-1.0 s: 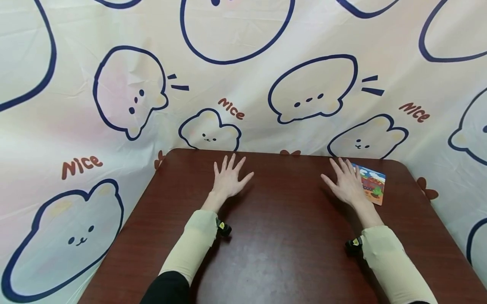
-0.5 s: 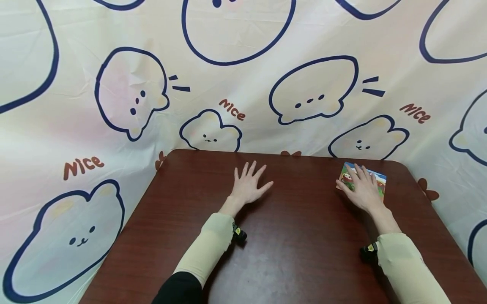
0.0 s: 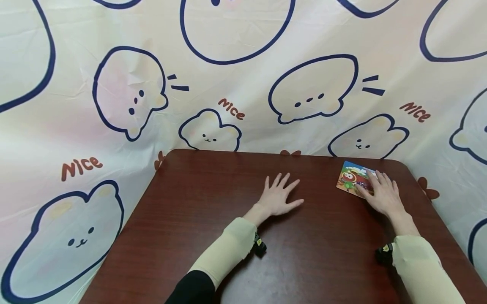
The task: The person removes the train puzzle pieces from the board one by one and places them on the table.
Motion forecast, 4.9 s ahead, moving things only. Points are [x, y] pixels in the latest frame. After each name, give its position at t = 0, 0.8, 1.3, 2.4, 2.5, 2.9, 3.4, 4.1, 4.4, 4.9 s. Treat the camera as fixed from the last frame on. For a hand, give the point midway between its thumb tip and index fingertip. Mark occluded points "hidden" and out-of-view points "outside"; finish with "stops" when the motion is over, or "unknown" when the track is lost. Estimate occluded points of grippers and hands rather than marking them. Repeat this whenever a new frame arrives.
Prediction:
train puzzle board: [361, 181] [361, 180] [346, 183] [317, 186] [315, 186] [304, 187] [289, 190] [282, 192] [279, 192] [272, 191]
blue puzzle piece with yellow-green tab: hidden hidden hidden [318, 176] [315, 175] [305, 176] [289, 179] [281, 180] [279, 181] [272, 179]
blue cloud corner puzzle piece: [350, 168] [350, 167] [333, 170] [305, 174] [303, 173] [293, 175] [277, 178] [270, 180] [268, 179] [260, 179]
right hand: [356, 178] [357, 183] [341, 186] [313, 190] [311, 191] [300, 192] [286, 193] stops

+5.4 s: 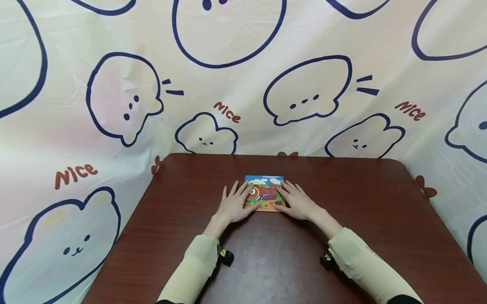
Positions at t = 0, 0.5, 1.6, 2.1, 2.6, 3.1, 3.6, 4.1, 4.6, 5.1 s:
right hand: [270, 196] [272, 188] [268, 186] stops

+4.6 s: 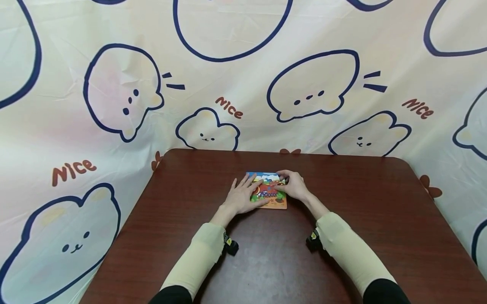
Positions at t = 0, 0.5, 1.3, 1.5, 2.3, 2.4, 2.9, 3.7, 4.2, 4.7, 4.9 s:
white and red puzzle piece: [277, 179] [275, 179] [272, 181] [273, 181] [272, 181] [272, 181] [277, 180] [308, 184] [322, 185] stops
right hand: [270, 180] [270, 180] [269, 184] [269, 184] [270, 181] [270, 181] [275, 180] [308, 183] [320, 184] stops

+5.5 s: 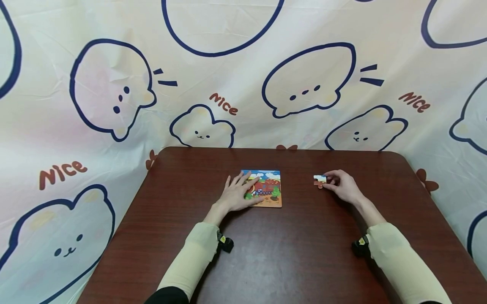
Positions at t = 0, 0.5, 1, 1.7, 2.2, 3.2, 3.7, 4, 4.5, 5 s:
right hand: [320, 180] [321, 179] [309, 175] [278, 173] [266, 173] [261, 177] stops

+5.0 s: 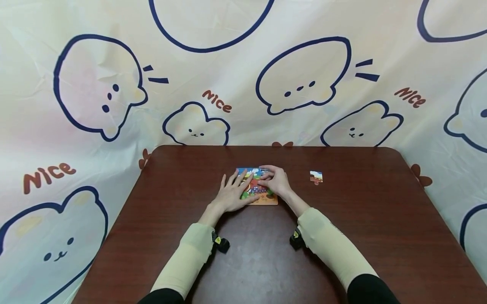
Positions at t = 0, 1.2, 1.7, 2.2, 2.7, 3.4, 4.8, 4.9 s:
blue puzzle piece with yellow-green tab: [257, 172] [258, 172] [266, 168] [290, 165] [296, 167] [296, 172] stops
left hand: [250, 185] [249, 183] [248, 183] [246, 183] [238, 182] [233, 183] [228, 181] [228, 180]
right hand: [253, 174] [256, 172] [265, 168] [289, 165] [294, 167] [295, 171] [290, 169] [286, 168]

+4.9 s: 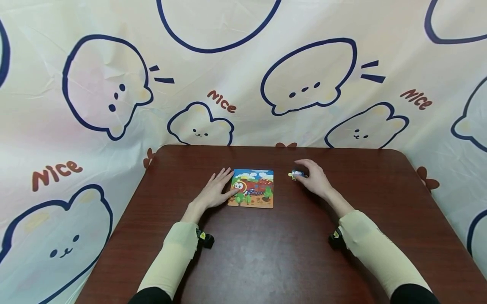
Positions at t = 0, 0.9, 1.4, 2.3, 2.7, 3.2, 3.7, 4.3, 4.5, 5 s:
blue cloud corner puzzle piece: [241, 175] [241, 175] [241, 175] [241, 174] [241, 175] [242, 175] [242, 174] [241, 174] [243, 174] [264, 170]
right hand: [290, 168] [248, 174] [241, 175] [239, 174] [239, 175] [239, 175] [239, 174] [240, 174] [241, 173] [262, 167]

